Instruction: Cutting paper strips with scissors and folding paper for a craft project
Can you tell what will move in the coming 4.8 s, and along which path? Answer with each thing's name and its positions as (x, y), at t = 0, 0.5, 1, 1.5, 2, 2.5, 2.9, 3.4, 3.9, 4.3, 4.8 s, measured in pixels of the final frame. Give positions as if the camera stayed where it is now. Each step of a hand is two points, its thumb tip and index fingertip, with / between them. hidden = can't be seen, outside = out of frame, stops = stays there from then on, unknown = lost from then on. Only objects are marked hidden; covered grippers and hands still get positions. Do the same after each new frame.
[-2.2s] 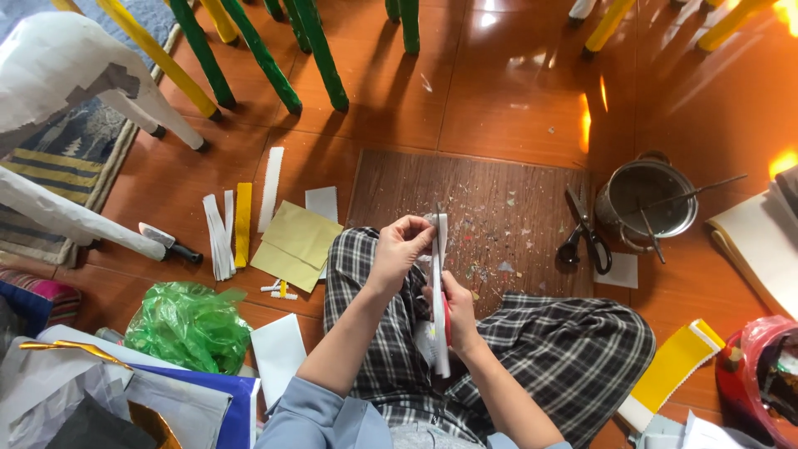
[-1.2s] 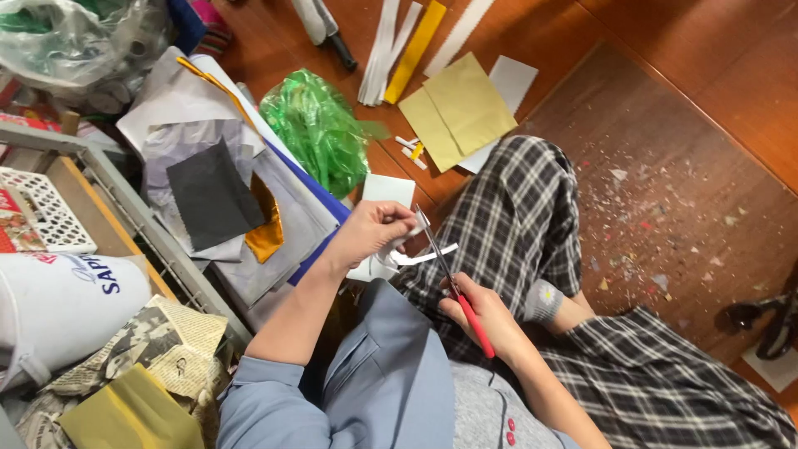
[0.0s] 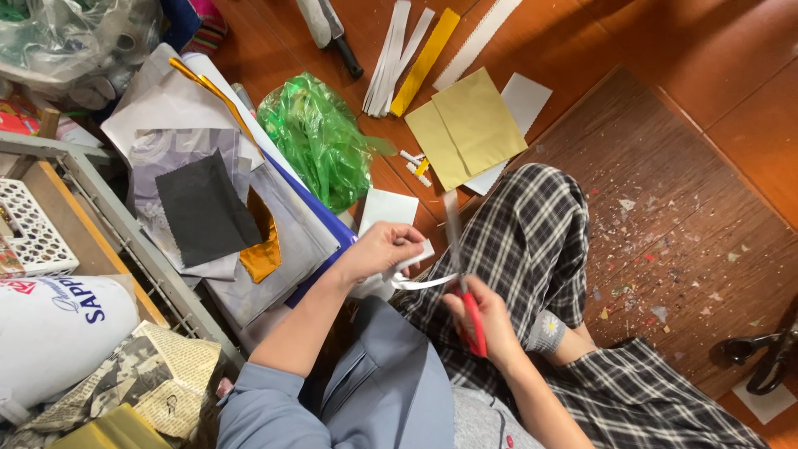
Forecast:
red-handled scissors: (464, 284) (579, 228) (570, 229) (566, 226) (565, 230) (562, 233) (557, 272) (583, 289) (576, 291) (579, 295) (566, 287)
bundle of plain white paper strips: (405, 268) (470, 245) outside (386, 61) stops
stack of zigzag-edged paper strips: (478, 41) (478, 41) (478, 41) (478, 41) (482, 37) (490, 34) (587, 114) (658, 196) (661, 211) (648, 197) (616, 206)
left hand: (427, 251)/(429, 247) (437, 252)/(445, 248) (405, 33)/(406, 35) (425, 83)/(434, 80) (451, 70)/(451, 63) (505, 27)/(505, 13) (586, 106)/(603, 105) (663, 189)/(685, 181) (673, 182)/(695, 179) (650, 175)/(670, 181) (643, 150)/(654, 162)
right hand: (442, 302)/(448, 290) (531, 240)/(547, 226) (543, 233)/(550, 218) (541, 229)/(548, 220) (540, 229)/(544, 222) (538, 236)/(545, 222) (549, 288)/(535, 270) (555, 303)/(564, 278) (556, 298)/(553, 297) (554, 297)/(550, 297) (541, 296)/(542, 294)

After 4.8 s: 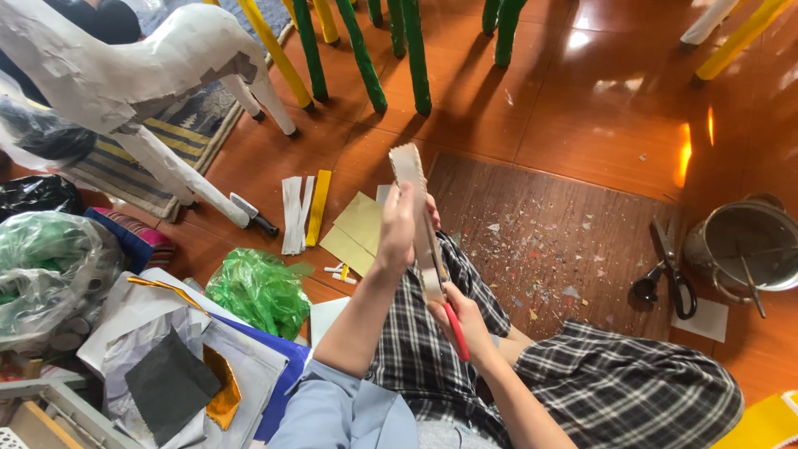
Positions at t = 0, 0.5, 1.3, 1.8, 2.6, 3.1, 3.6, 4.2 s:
red-handled scissors: (444, 289) (445, 288) (461, 288) (464, 285) (486, 273) (475, 277) (475, 291) (455, 296)
stack of zigzag-edged paper strips: (418, 218) (426, 239) (455, 264) (459, 265) (478, 226) (445, 218) (416, 169) (411, 184)
left hand: (403, 182)/(419, 185) (405, 183)/(424, 188) (453, 214)/(448, 228) (454, 216)/(463, 232) (453, 276)/(461, 273) (443, 231)/(450, 210) (412, 186)/(416, 182) (410, 188)/(412, 180)
right hand: (430, 305)/(432, 304) (433, 306)/(435, 303) (447, 301)/(447, 294) (446, 302)/(449, 295) (466, 277)/(472, 274) (462, 290)/(458, 280) (472, 305)/(453, 305) (446, 311)/(441, 300)

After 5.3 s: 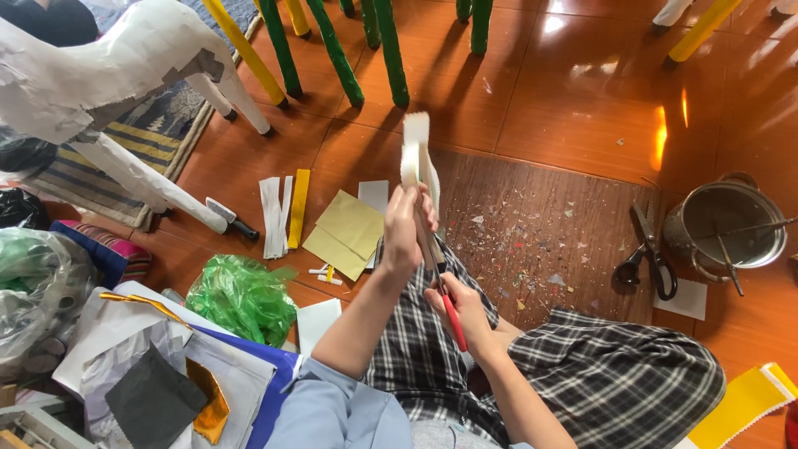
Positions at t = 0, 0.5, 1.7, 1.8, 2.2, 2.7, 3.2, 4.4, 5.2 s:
red-handled scissors: (440, 282) (442, 284) (443, 280) (445, 279) (453, 278) (465, 272) (462, 274) (464, 287) (474, 280)
stack of zigzag-edged paper strips: (416, 181) (423, 195) (420, 208) (428, 213) (447, 224) (466, 245) (463, 250) (422, 230) (498, 238)
left hand: (408, 186)/(421, 187) (408, 189)/(422, 192) (414, 182)/(408, 186) (426, 191)/(420, 196) (441, 206)/(434, 207) (462, 228)/(455, 229) (463, 227)/(455, 228) (418, 190)/(412, 194) (471, 235)/(465, 236)
right hand: (428, 293)/(433, 293) (430, 293)/(436, 292) (428, 296)/(436, 303) (429, 294)/(436, 297) (438, 287)/(447, 301) (443, 283)/(441, 287) (443, 280)/(448, 290) (457, 305)/(448, 299) (458, 286)/(461, 293)

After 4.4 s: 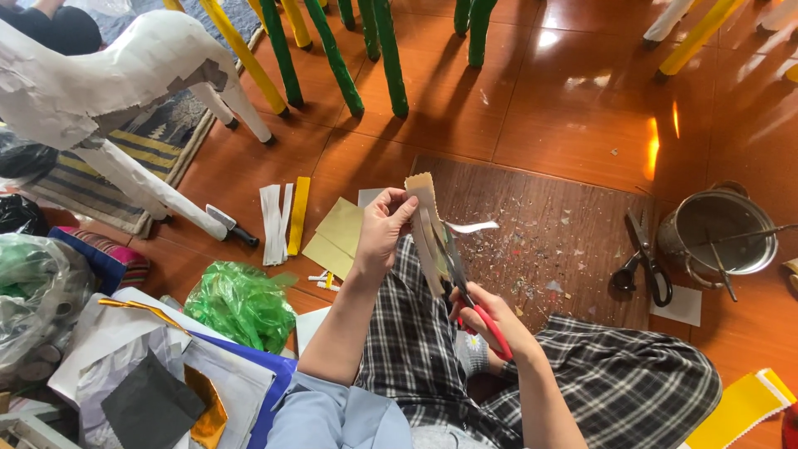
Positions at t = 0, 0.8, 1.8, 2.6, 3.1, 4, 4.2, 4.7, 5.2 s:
red-handled scissors: (465, 292) (474, 286) (507, 292) (509, 257) (492, 223) (565, 256) (575, 261) (588, 265) (604, 276)
stack of zigzag-edged paper strips: (428, 231) (476, 248) (422, 234) (440, 292) (340, 221) (301, 236) (310, 232) stops
pale yellow paper sheet: (337, 238) (337, 238) (337, 238) (337, 238) (337, 238) (337, 238) (337, 238) (357, 248) (431, 164)
left hand: (420, 196)/(414, 200) (472, 240)/(466, 242) (426, 248)/(428, 247) (430, 319)/(445, 286) (342, 244)/(348, 228) (315, 222)/(312, 198) (330, 213)/(337, 190) (337, 219)/(346, 216) (385, 196)/(379, 175)
right hand: (458, 310)/(449, 304) (459, 291)/(461, 298) (487, 305)/(491, 296) (468, 271)/(488, 249) (463, 231)/(475, 222) (551, 262)/(567, 259) (567, 275)/(580, 263) (567, 275)/(592, 263) (584, 271)/(597, 262)

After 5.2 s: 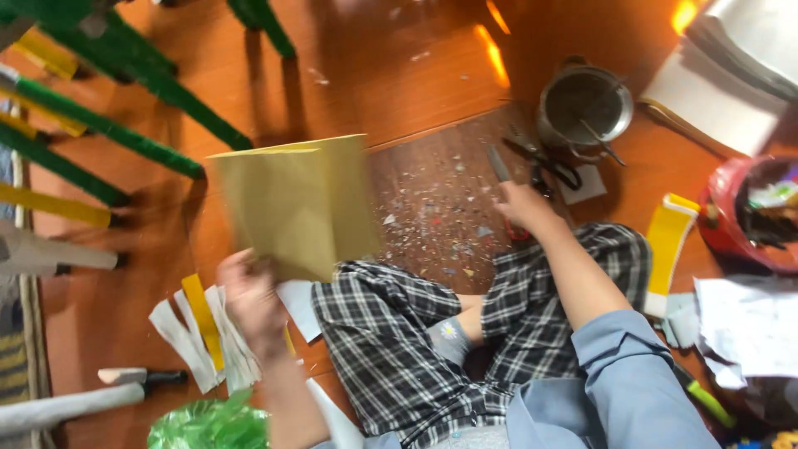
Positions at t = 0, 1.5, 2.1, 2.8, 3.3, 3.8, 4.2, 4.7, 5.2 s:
pale yellow paper sheet: (297, 207) (427, 220) (419, 174) (404, 164) (414, 177) (408, 172) stops
left hand: (273, 266)/(251, 252) (428, 235)/(410, 213) (389, 233)/(388, 232) (411, 245)/(405, 217) (401, 243)/(406, 244) (391, 216)/(391, 225) (394, 219)/(389, 228) (393, 219)/(387, 227) (424, 223)/(421, 202)
right hand: (493, 206)/(499, 190) (449, 242)/(428, 226) (475, 140)/(469, 114) (442, 217)/(437, 211) (443, 230)/(434, 228) (454, 202)/(452, 202) (448, 198)/(456, 190) stops

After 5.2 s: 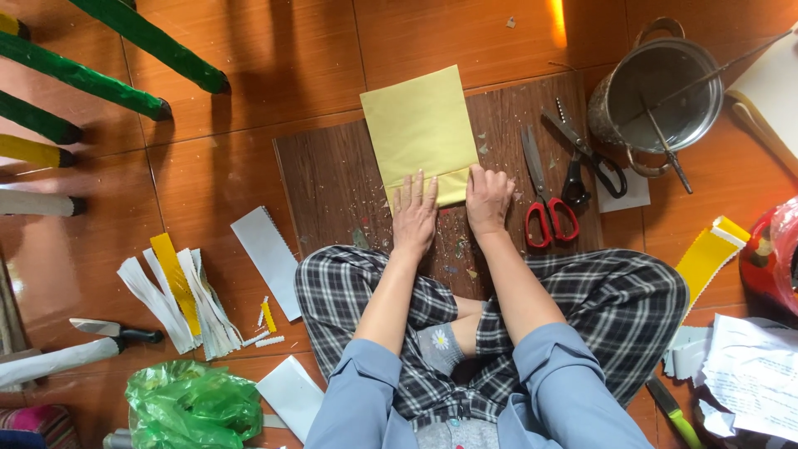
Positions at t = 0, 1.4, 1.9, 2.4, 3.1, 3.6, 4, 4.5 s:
left hand: (434, 202)/(434, 176) (403, 216)/(408, 193) (413, 210)/(418, 199) (399, 204)/(395, 206) (390, 198)/(381, 184) (385, 209)/(380, 178) (395, 200)/(382, 174) (383, 202)/(346, 174)
right hand: (468, 176)/(471, 170) (462, 208)/(459, 195) (468, 198)/(466, 194) (466, 186)/(471, 185) (463, 179)/(475, 176) (466, 185)/(465, 177) (409, 225)/(402, 196) (448, 192)/(456, 166)

